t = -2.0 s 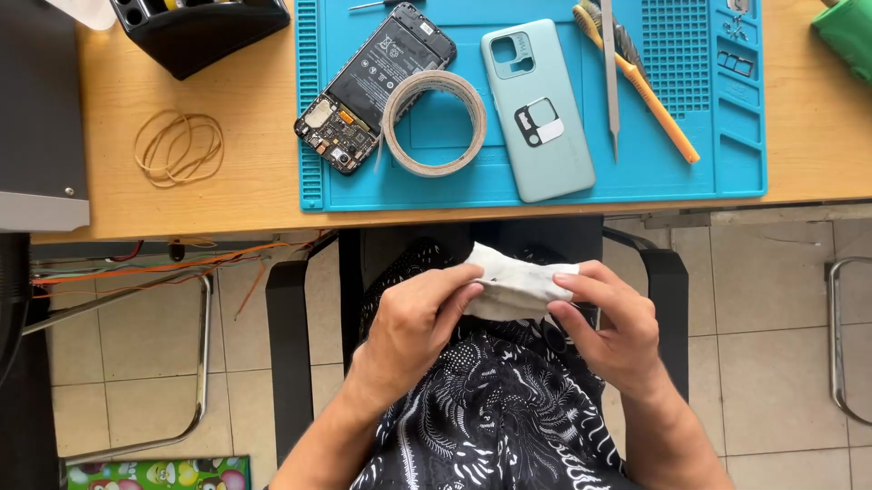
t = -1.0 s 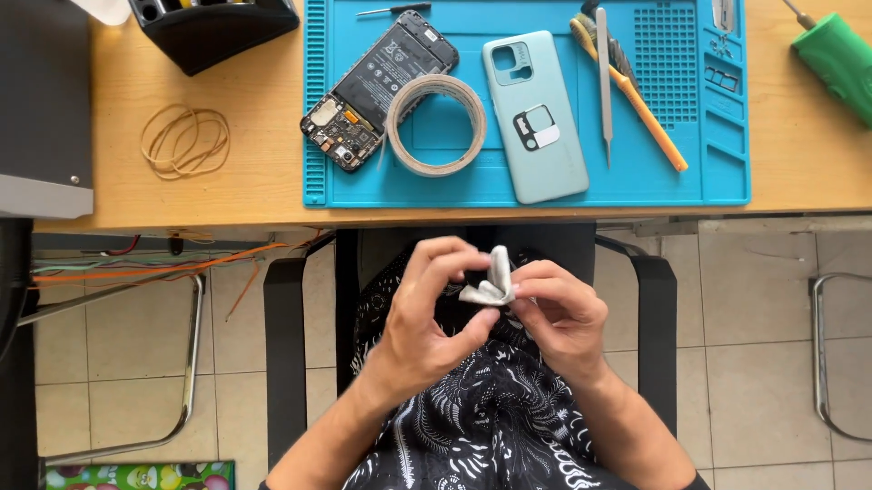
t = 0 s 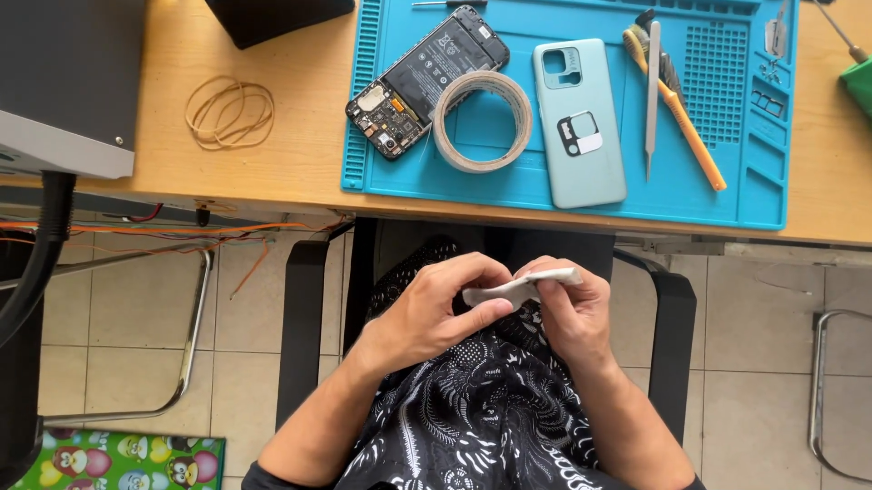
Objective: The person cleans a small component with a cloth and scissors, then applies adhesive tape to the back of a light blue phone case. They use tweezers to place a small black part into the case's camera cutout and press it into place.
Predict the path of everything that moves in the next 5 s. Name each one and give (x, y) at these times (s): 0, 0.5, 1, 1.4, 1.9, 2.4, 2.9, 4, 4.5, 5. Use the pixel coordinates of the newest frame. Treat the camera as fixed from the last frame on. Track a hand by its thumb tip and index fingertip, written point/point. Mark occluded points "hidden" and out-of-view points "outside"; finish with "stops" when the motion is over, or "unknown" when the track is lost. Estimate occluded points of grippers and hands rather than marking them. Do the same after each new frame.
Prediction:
small white cloth: (523, 286) (513, 305) (447, 257) (430, 270) (453, 257) (462, 263) (466, 268) (449, 265) (450, 250) (548, 272)
translucent squeeze bottle: hidden hidden hidden outside (457, 116) (536, 300) (534, 299) (117, 22) hidden hidden
left hand: (511, 304)/(513, 289) (499, 290)/(510, 284) (436, 246)/(443, 240) (435, 250)/(439, 253) (449, 244)/(455, 242) (454, 251)/(464, 247) (458, 253)/(470, 252) (450, 247)/(454, 251) (451, 245)/(452, 243) (538, 275)/(544, 270)
right hand: (546, 277)/(531, 278) (615, 351)/(560, 289) (438, 190)/(437, 176) outside (426, 174)/(461, 92) (522, 321)/(541, 286) (523, 316)/(540, 284) (162, 61)/(166, 23) (548, 300)/(540, 290) (573, 303)/(566, 297)

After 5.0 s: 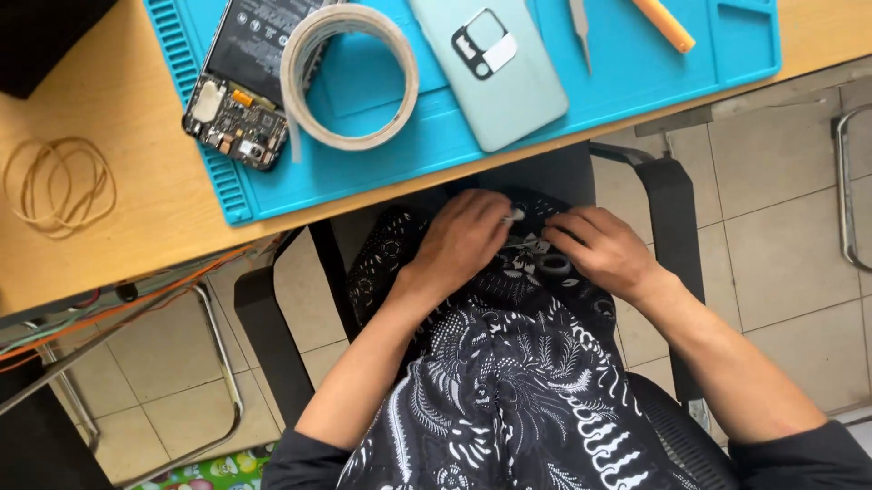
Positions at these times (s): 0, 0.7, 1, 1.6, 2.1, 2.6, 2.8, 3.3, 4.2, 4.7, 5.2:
small white cloth: (514, 215) (482, 236) (463, 238) (505, 232) (509, 236) (513, 258) (508, 251) (485, 240) (472, 247) (469, 233) (476, 226)
black-handled scissors: (507, 249) (515, 255) (513, 252) (537, 252) (545, 240) (531, 250) (529, 248) (510, 245) (506, 240) (502, 229) (511, 231)
left hand: (504, 222)/(509, 215) (489, 248)/(489, 242) (474, 255)/(474, 251) (481, 260)/(496, 246) (474, 265)/(505, 249) (509, 274)/(512, 261) (504, 264)/(505, 254) (486, 252)/(479, 255) (478, 259)/(466, 257) (478, 241)/(473, 237) (481, 230)/(477, 233)
right hand: (554, 237)/(546, 232) (549, 254)/(545, 222) (533, 293)/(505, 265) (541, 262)/(520, 270) (550, 251)/(531, 280) (527, 261)/(519, 294) (531, 257)/(519, 291) (508, 261)/(493, 277) (512, 262)/(508, 208) (514, 252)/(486, 253) (520, 251)/(496, 256)

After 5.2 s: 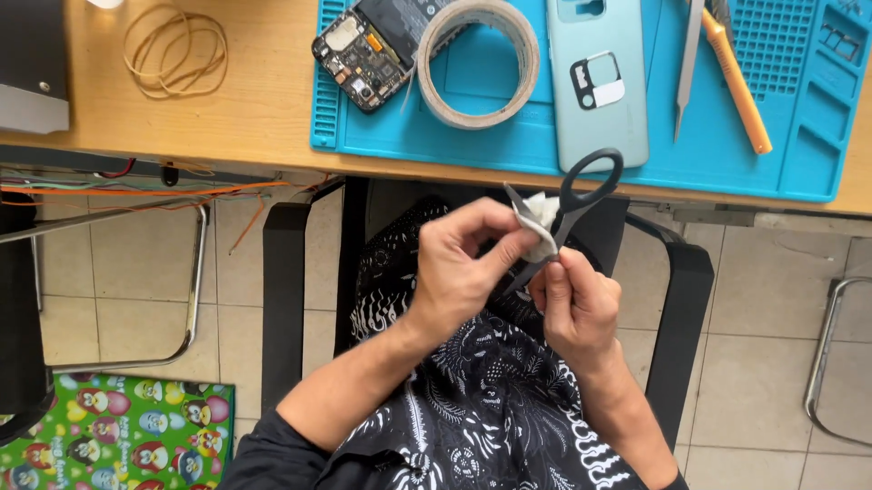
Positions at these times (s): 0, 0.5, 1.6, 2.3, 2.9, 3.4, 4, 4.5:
small white cloth: (538, 225) (541, 246) (532, 202) (478, 187) (553, 272) (561, 266) (590, 263) (596, 252)
black-handled scissors: (550, 249) (551, 263) (558, 249) (562, 270) (570, 247) (583, 242) (610, 232) (619, 238)
left hand: (542, 229)/(536, 232) (547, 250)/(536, 245) (539, 217)/(531, 225) (480, 196)/(477, 192) (547, 269)/(557, 262) (566, 262)/(568, 265) (594, 267)/(587, 268) (605, 257)/(601, 260)
right hand: (557, 266)/(531, 264) (559, 277)/(530, 297) (562, 263)/(535, 275) (566, 277)/(541, 304) (566, 261)/(579, 217) (581, 256)/(586, 222) (609, 249)/(608, 218) (624, 248)/(615, 214)

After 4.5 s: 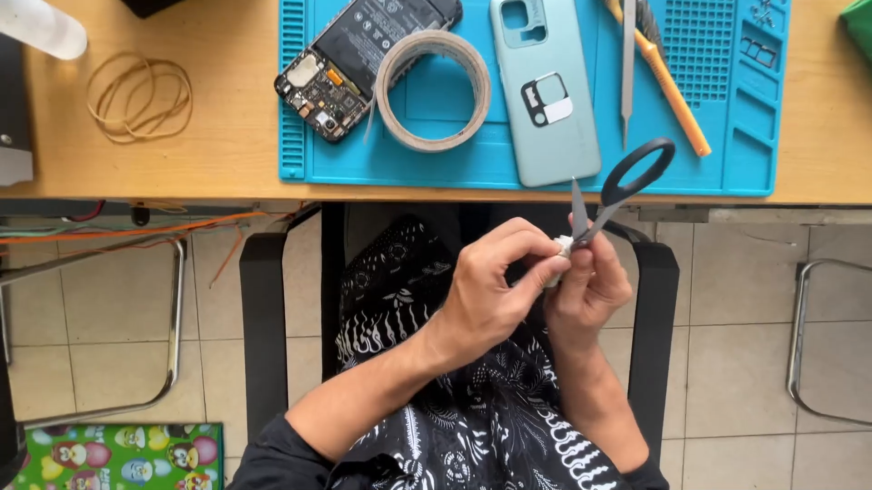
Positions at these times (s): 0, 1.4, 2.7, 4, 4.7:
small white cloth: (560, 256) (563, 298) (525, 254) (522, 242) (529, 233)
black-handled scissors: (583, 240) (564, 261) (513, 246) (520, 246) (534, 243)
left hand: (568, 259)/(565, 263) (579, 307)/(523, 184) (537, 258)/(524, 234) (521, 240)/(516, 243) (526, 215)/(520, 227)
right hand: (588, 249)/(578, 218) (575, 270)/(537, 243) (574, 291)/(562, 263) (542, 278)/(511, 286) (539, 282)/(517, 295)

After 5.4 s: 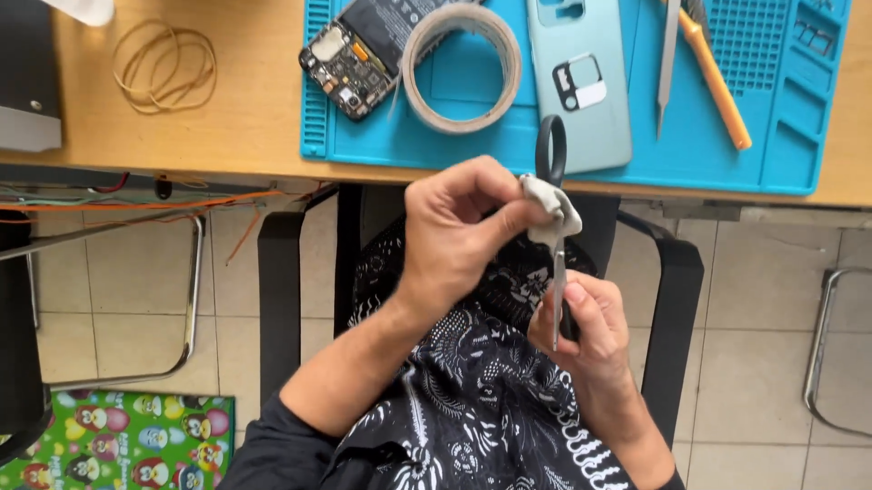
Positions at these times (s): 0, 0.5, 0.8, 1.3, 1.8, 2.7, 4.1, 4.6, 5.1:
small white cloth: (550, 210) (521, 142) (563, 219) (549, 213) (529, 209) (564, 315) (463, 238) (426, 268) (467, 333)
black-handled scissors: (559, 245) (563, 237) (583, 223) (594, 248) (592, 247) (608, 226) (541, 293) (545, 276) (584, 273)
left hand: (564, 216)/(542, 219) (526, 147)/(510, 163) (552, 209)/(539, 209) (539, 232)/(573, 229) (520, 226)/(563, 225) (545, 293)/(563, 293) (500, 233)/(458, 230) (465, 267)/(429, 266) (509, 329)/(482, 331)
right hand: (573, 280)/(553, 320) (577, 268)/(557, 312) (593, 259)/(561, 288) (607, 287)/(572, 307) (605, 292)/(565, 301) (620, 264)/(620, 219) (577, 311)/(545, 300) (597, 301)/(585, 278) (602, 321)/(564, 320)

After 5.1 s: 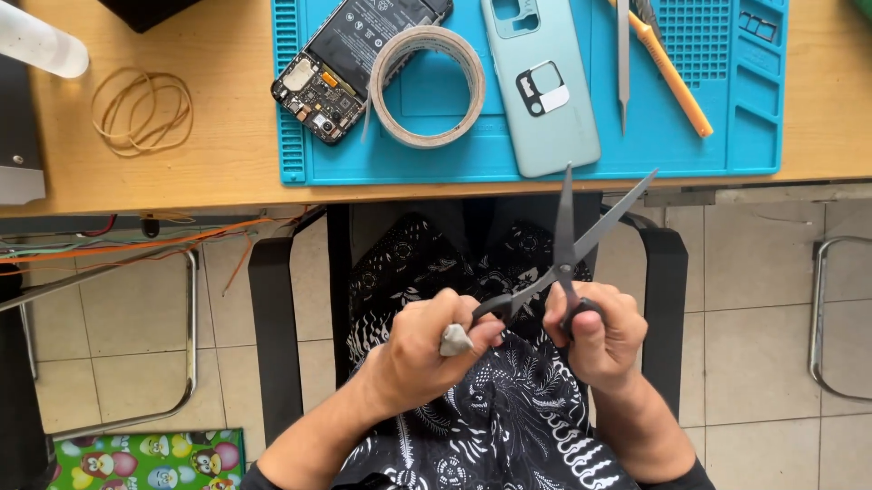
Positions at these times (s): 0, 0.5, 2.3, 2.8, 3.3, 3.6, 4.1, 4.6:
small white cloth: (455, 340) (478, 325) hidden (247, 141) (161, 68) stops
black-handled scissors: (564, 269) (552, 247) hidden hidden hidden hidden hidden hidden
roll of white adhesive tape: (426, 87) (426, 87) (426, 87) (426, 87) (426, 87) (426, 87) (344, 17) (326, 11)
left hand: (497, 332)/(472, 337) (507, 309)/(486, 318) (478, 283)/(478, 282) (229, 109)/(225, 100) (308, 102)/(266, 35) (415, 166)/(398, 117) (396, 65)/outside (544, 122)/(517, 59)
right hand: (585, 315)/(551, 318) (564, 294)/(535, 302) unknown

